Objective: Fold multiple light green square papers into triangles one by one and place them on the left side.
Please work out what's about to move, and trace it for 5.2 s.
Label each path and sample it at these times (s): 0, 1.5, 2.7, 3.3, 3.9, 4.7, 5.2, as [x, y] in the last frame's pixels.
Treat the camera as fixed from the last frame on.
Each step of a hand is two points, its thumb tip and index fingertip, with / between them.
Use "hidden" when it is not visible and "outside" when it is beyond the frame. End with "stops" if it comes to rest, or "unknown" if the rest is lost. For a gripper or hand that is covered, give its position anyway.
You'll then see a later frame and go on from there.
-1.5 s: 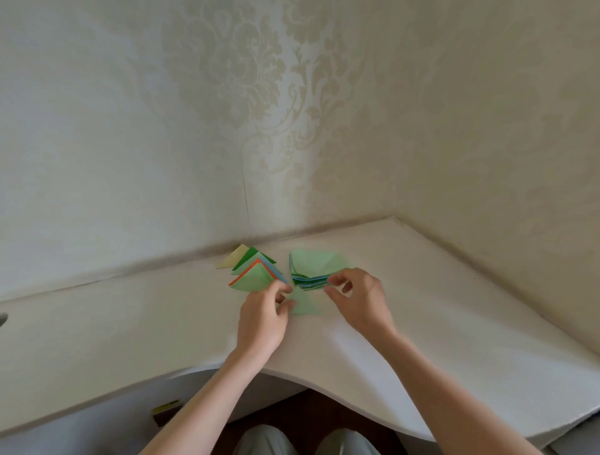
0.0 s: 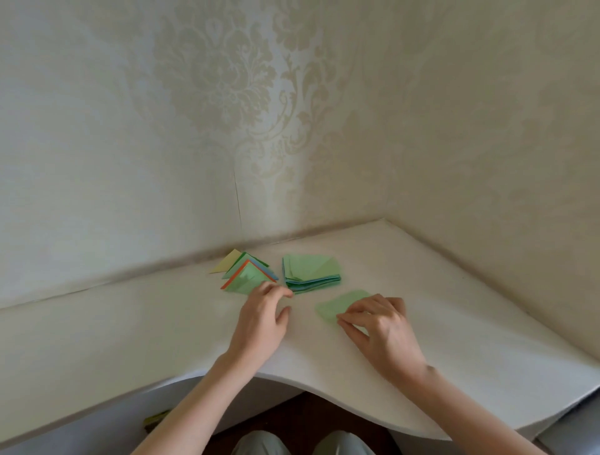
light green paper: [341, 306] [343, 312] [340, 310] [350, 314] [342, 325] [322, 314] [319, 318]
left hand: [287, 308]/[291, 296] [321, 325]/[332, 310] [341, 318]/[330, 301] [338, 315]/[344, 308] [344, 339]/[336, 325] [320, 314]/[310, 296] [299, 322]/[303, 309]
right hand: [342, 320]/[340, 320] [342, 321]/[343, 323] [342, 327]/[350, 320] [347, 333]/[350, 307] [372, 347]/[342, 301] [324, 315]/[332, 301] [336, 317]/[338, 307]

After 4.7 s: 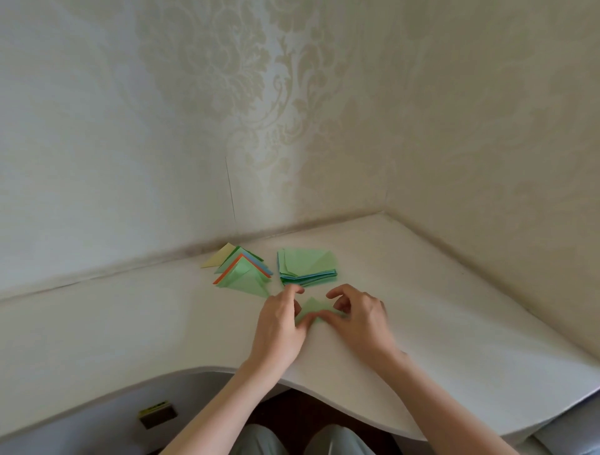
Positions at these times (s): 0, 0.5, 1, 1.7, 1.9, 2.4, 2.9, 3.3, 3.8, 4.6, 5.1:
light green paper: [316, 310] [313, 314] [314, 309] [253, 298] [253, 294] [248, 287] [246, 294] stops
light green paper: [308, 261] [308, 261] [308, 261] [308, 261] [308, 261] [302, 263] [345, 304] [345, 301] [344, 307] [342, 307] [338, 303]
left hand: [314, 310]/[305, 292] [292, 318]/[297, 305] [317, 310]/[301, 294] [239, 294]/[240, 287] [239, 296]/[239, 288] [235, 298]/[246, 294] [321, 322]/[322, 308] [337, 319]/[335, 313] [329, 320]/[332, 308] [324, 321]/[329, 321] [338, 315]/[333, 299]
right hand: [318, 311]/[327, 297] [331, 313]/[333, 302] [330, 312]/[330, 302] [294, 277]/[300, 270] [299, 276]/[299, 280] [315, 270]/[313, 274] [346, 332]/[346, 332] [339, 325]/[340, 317] [343, 331]/[344, 315] [352, 331]/[356, 326] [339, 319]/[352, 326]

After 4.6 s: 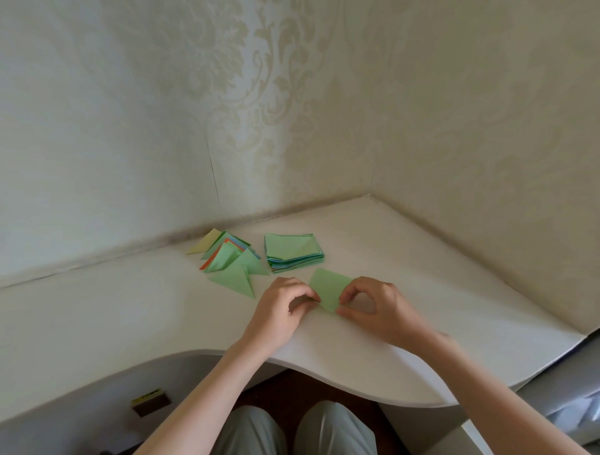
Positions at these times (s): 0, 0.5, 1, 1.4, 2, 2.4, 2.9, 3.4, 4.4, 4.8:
light green paper: [330, 288] [327, 285] [326, 289] [332, 288] [328, 297] [309, 291] [307, 294] [308, 293] [235, 287] [245, 280]
left hand: [313, 301]/[317, 301] [325, 295]/[321, 279] [307, 294]/[312, 276] [330, 302]/[335, 282] [327, 310]/[326, 290] [294, 297]/[295, 288] [298, 294]/[291, 281] [294, 290]/[290, 279] [222, 290]/[220, 277] [226, 286]/[240, 285]
right hand: [340, 310]/[344, 304] [327, 299]/[340, 305] [335, 310]/[338, 291] [334, 309]/[336, 291] [354, 316]/[331, 277] [323, 294]/[325, 283] [314, 296]/[323, 277] [325, 297]/[325, 283] [278, 260]/[281, 243] [289, 260]/[291, 273]

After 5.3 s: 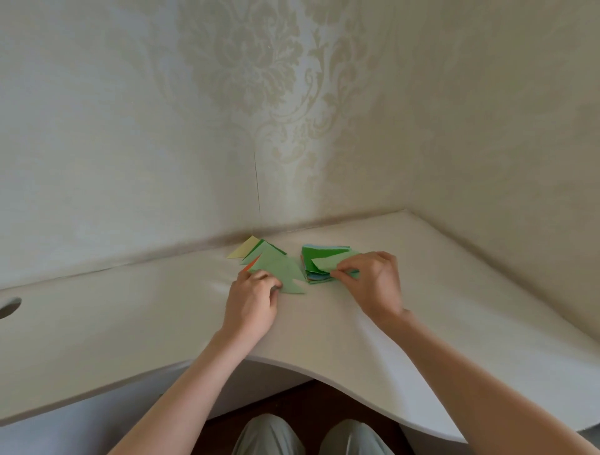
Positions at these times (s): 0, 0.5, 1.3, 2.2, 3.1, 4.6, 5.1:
light green paper: [336, 262] [358, 274] [368, 306] [365, 309] [366, 308] [354, 324] [334, 310]
left hand: [273, 290]/[280, 288] [288, 291]/[288, 281] [365, 314]/[362, 309] [343, 321]/[361, 307] [363, 312]/[361, 300] [368, 337]/[362, 313] [323, 314]/[324, 304]
right hand: [335, 273]/[338, 273] [361, 289]/[364, 290] [365, 322]/[377, 310] [375, 313]/[377, 320] [368, 320]/[380, 324] [391, 345]/[361, 298] [345, 313]/[350, 301]

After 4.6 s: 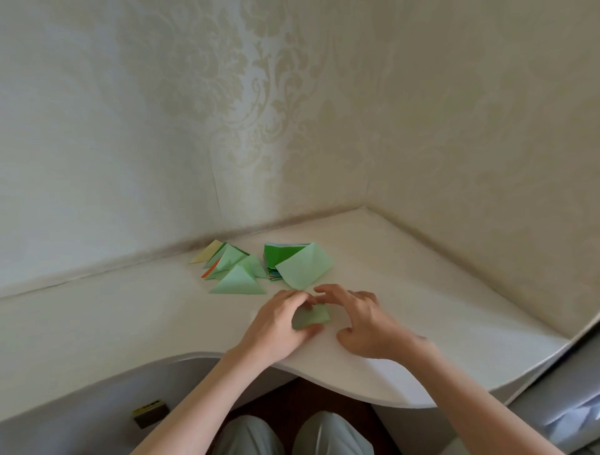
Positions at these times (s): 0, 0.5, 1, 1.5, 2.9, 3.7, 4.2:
light green paper: [312, 314] [293, 303] [291, 306] [293, 305] [239, 282] stops
light green paper: [306, 265] [306, 265] [306, 265] [306, 265] [301, 279] [317, 292] [317, 296]
left hand: [324, 325]/[319, 303] [283, 307]/[283, 298] [284, 306]/[280, 296] [277, 303]/[279, 290] [223, 290]/[223, 277] [302, 307]/[302, 299] [303, 307]/[304, 297]
right hand: [345, 330]/[317, 289] [302, 304]/[308, 293] [299, 304]/[304, 291] [305, 304]/[305, 295] [305, 297]/[305, 297] [310, 307]/[313, 304] [310, 310]/[312, 294]

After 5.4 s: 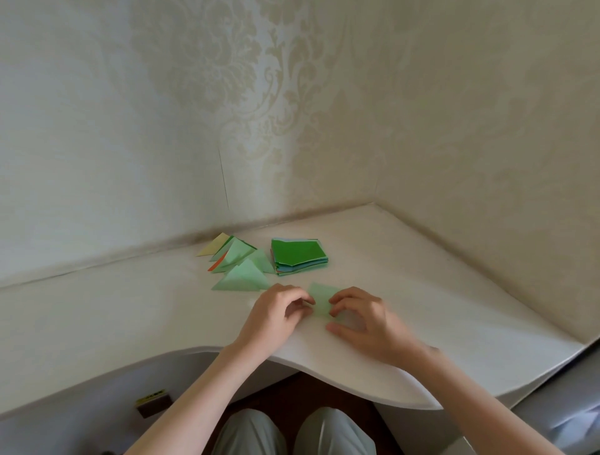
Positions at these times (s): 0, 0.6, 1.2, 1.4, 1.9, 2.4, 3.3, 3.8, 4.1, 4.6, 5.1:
light green paper: [324, 299] [322, 298] [328, 301] [324, 306] [295, 309] [290, 302] [287, 304] [288, 302] [264, 293] [239, 284] [241, 282]
left hand: [309, 308]/[315, 302] [321, 304]/[313, 285] [321, 307]/[325, 291] [338, 321]/[323, 296] [289, 316]/[297, 304] [277, 302]/[275, 293] [264, 302]/[270, 293] [293, 303]/[289, 283] [261, 295]/[259, 279] [229, 293]/[229, 282] [238, 286]/[237, 278]
right hand: [328, 325]/[331, 320] [322, 311]/[329, 297] [328, 311]/[329, 296] [349, 313]/[330, 286] [315, 323]/[310, 300] [303, 303]/[305, 306] [300, 305]/[308, 300] [301, 304]/[306, 301] [300, 274]/[303, 263] [290, 266]/[288, 271] [298, 263]/[299, 266]

